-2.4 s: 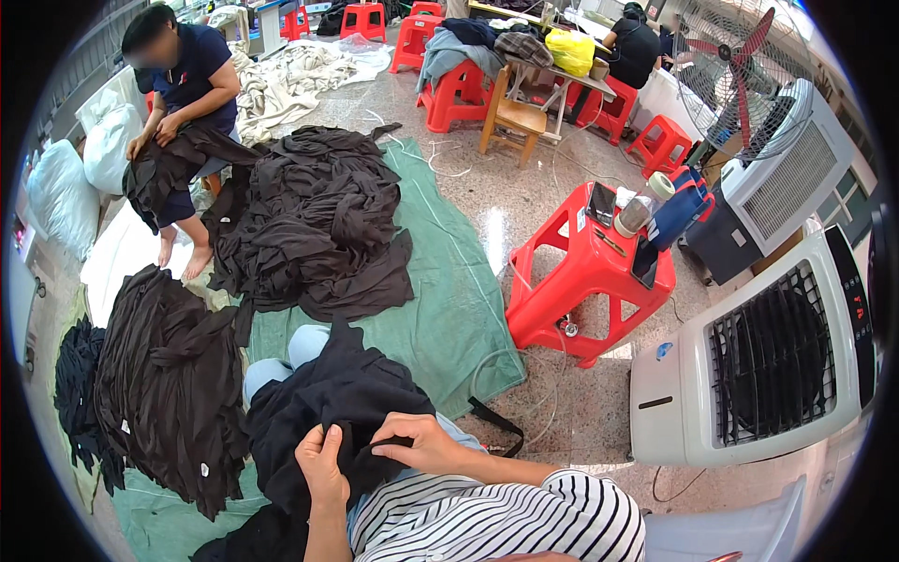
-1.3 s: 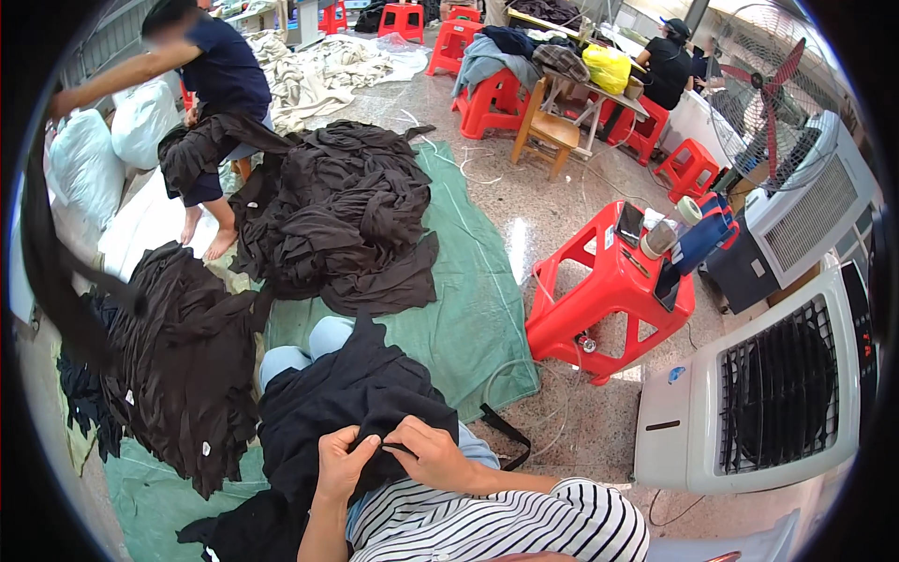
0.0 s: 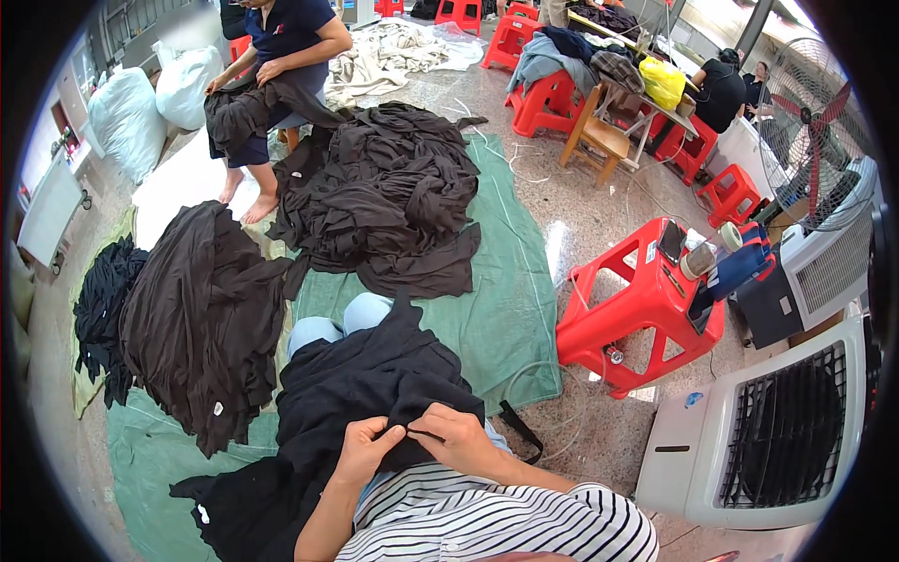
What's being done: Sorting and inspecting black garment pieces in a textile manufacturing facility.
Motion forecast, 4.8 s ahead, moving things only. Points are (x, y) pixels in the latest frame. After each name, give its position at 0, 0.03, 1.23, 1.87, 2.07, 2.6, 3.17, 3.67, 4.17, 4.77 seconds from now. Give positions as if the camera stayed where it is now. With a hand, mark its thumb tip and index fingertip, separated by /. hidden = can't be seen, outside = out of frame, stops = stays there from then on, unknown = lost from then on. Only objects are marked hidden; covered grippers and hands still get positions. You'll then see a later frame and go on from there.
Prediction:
black buttoned garment: (377, 393) (377, 394) (377, 402) (503, 448) (127, 333) hidden hidden hidden hidden hidden
black buttoned garment: hidden hidden hidden (367, 398) (367, 398) (367, 398) (405, 379) (423, 401) (389, 433) (365, 374)
left hand: (406, 430)/(396, 443) (406, 430)/(397, 443) (393, 394)/(403, 398) (360, 503)/(368, 475) (54, 322)/(36, 297) (316, 411)/(314, 406) (402, 451)/(386, 420) (368, 433)/(341, 414) (271, 469)/(256, 431) (396, 396)/(393, 392)
right hand: (418, 435)/(414, 426) (419, 436)/(415, 427) (428, 401)/(431, 363) (519, 340)/(516, 318) (485, 316)/(476, 300) (475, 364)/(448, 341) (534, 321)/(535, 318) (624, 360)/(634, 348) (588, 268)/(594, 259) (466, 359)/(448, 336)

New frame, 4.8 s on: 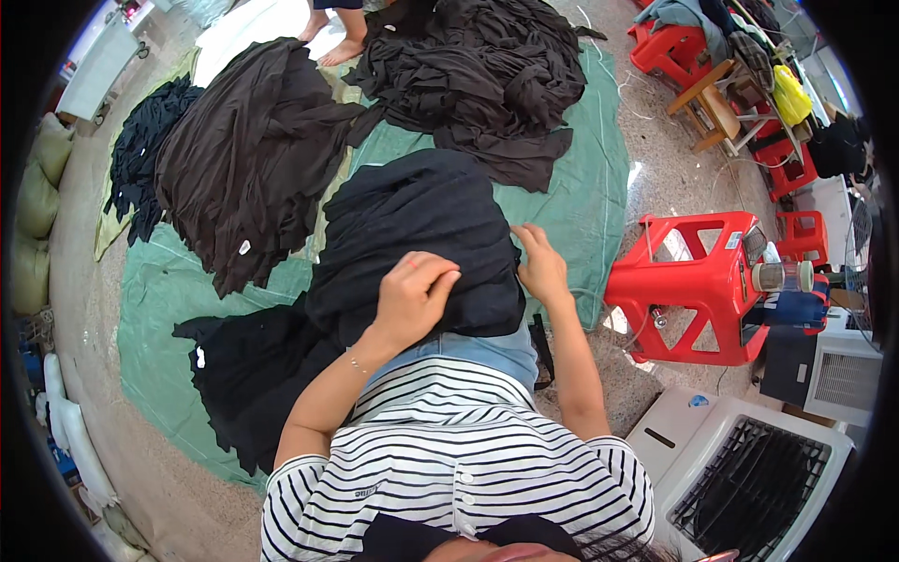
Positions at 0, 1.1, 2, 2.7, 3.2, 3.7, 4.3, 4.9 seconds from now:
black buttoned garment: (419, 239) (444, 237) (439, 234) stops
left hand: (451, 273)/(450, 268) (455, 201)/(460, 198) (434, 201)/(439, 196) (439, 205)/(442, 210) (452, 248)/(447, 253) (441, 277)/(440, 284) (434, 295)/(440, 290) (435, 291)/(440, 292)
right hand: (527, 258)/(518, 228) (453, 267)/(481, 249) (452, 254)/(465, 246) (457, 249)/(469, 240) (458, 281)/(465, 273) (453, 292)/(459, 282) (449, 303)/(454, 293) (451, 287)/(450, 288)

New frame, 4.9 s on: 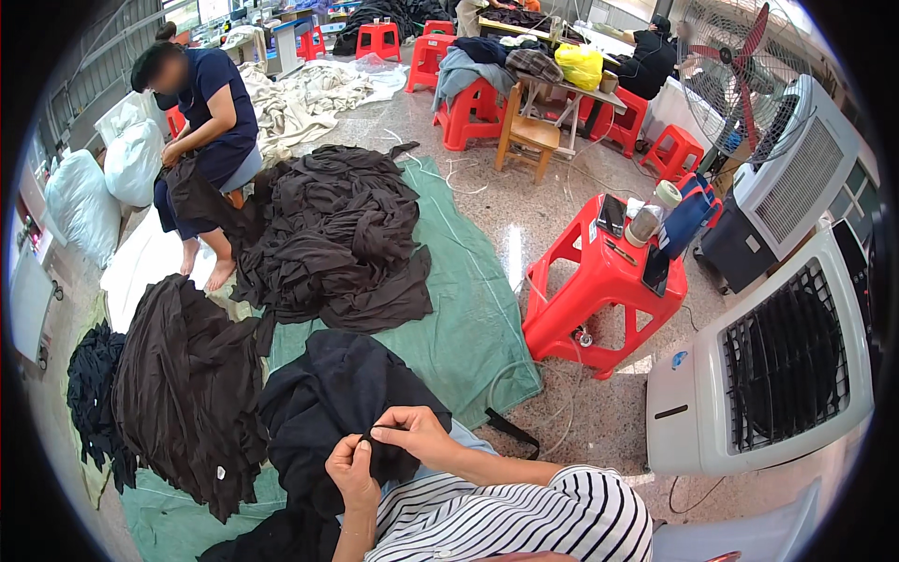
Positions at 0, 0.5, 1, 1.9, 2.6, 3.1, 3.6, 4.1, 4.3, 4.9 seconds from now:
black buttoned garment: (348, 400) (350, 406) (347, 411) (336, 416) (340, 403) (339, 401) (328, 405) (337, 405) stops
left hand: (367, 442)/(370, 441) (352, 448)/(370, 456) (362, 448)/(372, 458) (371, 431)/(366, 440) (326, 399)/(327, 410) (340, 392)/(335, 396) (367, 419)/(370, 420) (373, 438)/(371, 447) (375, 448)/(370, 455) (373, 446)/(373, 449)
right hand: (374, 433)/(376, 434) (367, 458)/(370, 456) (365, 485)/(366, 477) (379, 473)/(373, 457) (373, 456)/(374, 442) (375, 453)/(370, 437) (381, 426)/(382, 419) (383, 444)/(381, 434) (384, 449)/(381, 440) (379, 434)/(375, 434)

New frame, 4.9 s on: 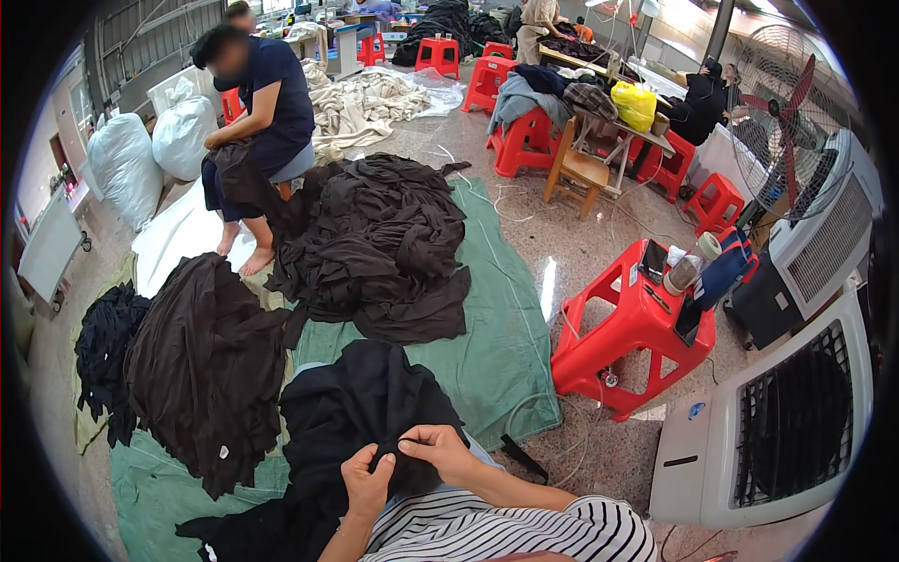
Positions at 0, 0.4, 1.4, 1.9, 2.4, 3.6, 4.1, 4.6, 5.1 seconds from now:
left hand: (392, 454)/(392, 457) (384, 450)/(386, 451) (346, 421)/(353, 416) (352, 424)/(359, 421) (366, 431)/(368, 428) (385, 456)/(389, 456) (389, 457)/(390, 451) (394, 463)/(394, 450) (392, 450)/(392, 447)
right hand: (401, 444)/(396, 444) (395, 454)/(394, 456) (400, 464)/(395, 455) (390, 469)/(388, 462) (399, 457)/(398, 449) (405, 473)/(398, 456) (406, 469)/(399, 454) (405, 463)/(402, 452) (402, 453)/(403, 454)

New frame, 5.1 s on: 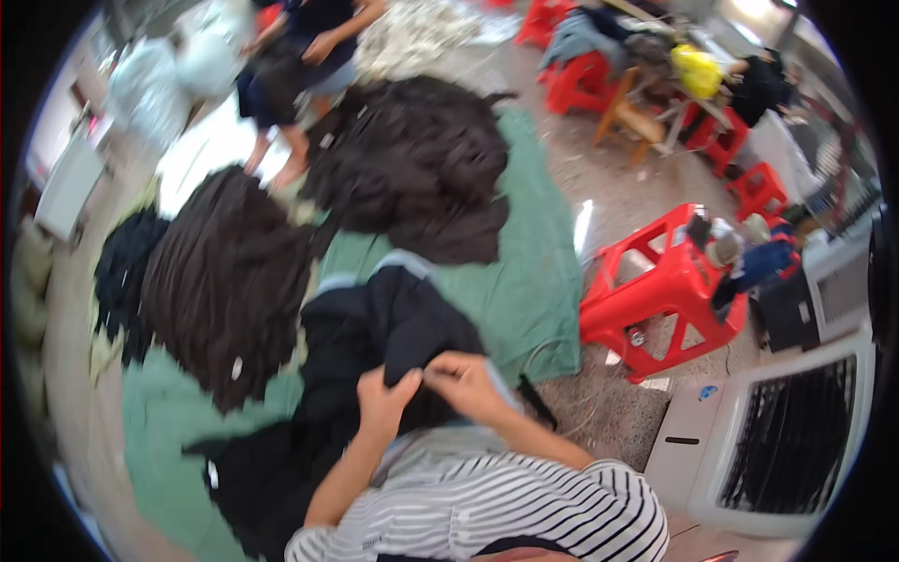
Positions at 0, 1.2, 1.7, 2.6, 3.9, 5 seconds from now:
black buttoned garment: (386, 344) (72, 271) hidden hidden hidden hidden
black buttoned garment: hidden (399, 341) (399, 341) (393, 403) (408, 350) (395, 335)
right hand: (425, 377)/(425, 378) (456, 325)/(448, 322) (497, 326)/(485, 315) (548, 275)/(553, 269) (484, 284)/(481, 276) (482, 315)/(477, 310)

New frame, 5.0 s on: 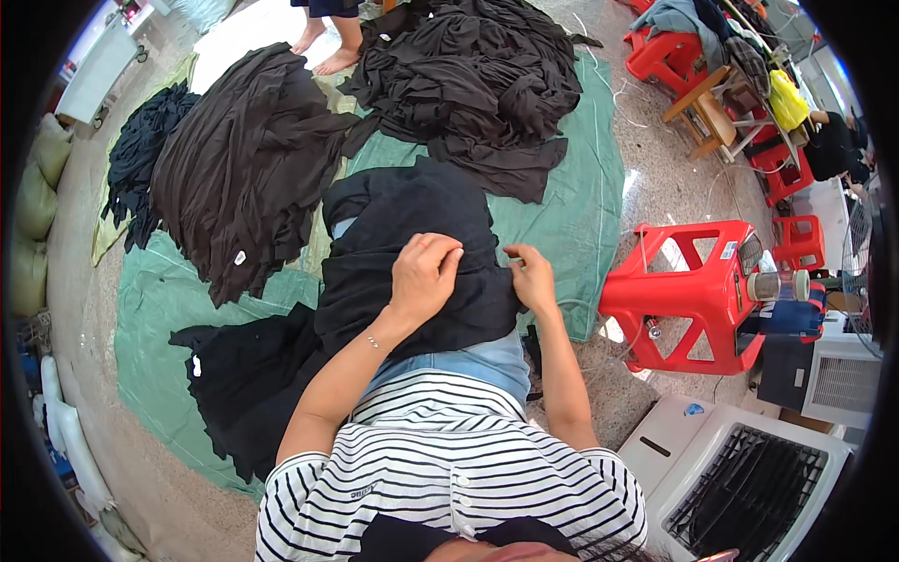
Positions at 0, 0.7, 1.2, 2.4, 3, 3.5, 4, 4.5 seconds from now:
small thread snips: hidden hidden (736, 287) (515, 262) (510, 264) (507, 265) (506, 268) hidden
left hand: (456, 252)/(456, 247) (465, 300)/(475, 290) (481, 284)/(479, 262) (485, 286)/(478, 257) (490, 290)/(479, 259) (499, 278)/(495, 239) (496, 269)/(489, 261) (493, 268)/(484, 272)
right hand: (513, 258)/(508, 251) (525, 290)/(524, 287) (736, 300)/(736, 301) (505, 255)/(502, 270) (514, 242)/(505, 259) (507, 246)/(515, 259) (510, 253)/(513, 257) (520, 263)/(514, 258)

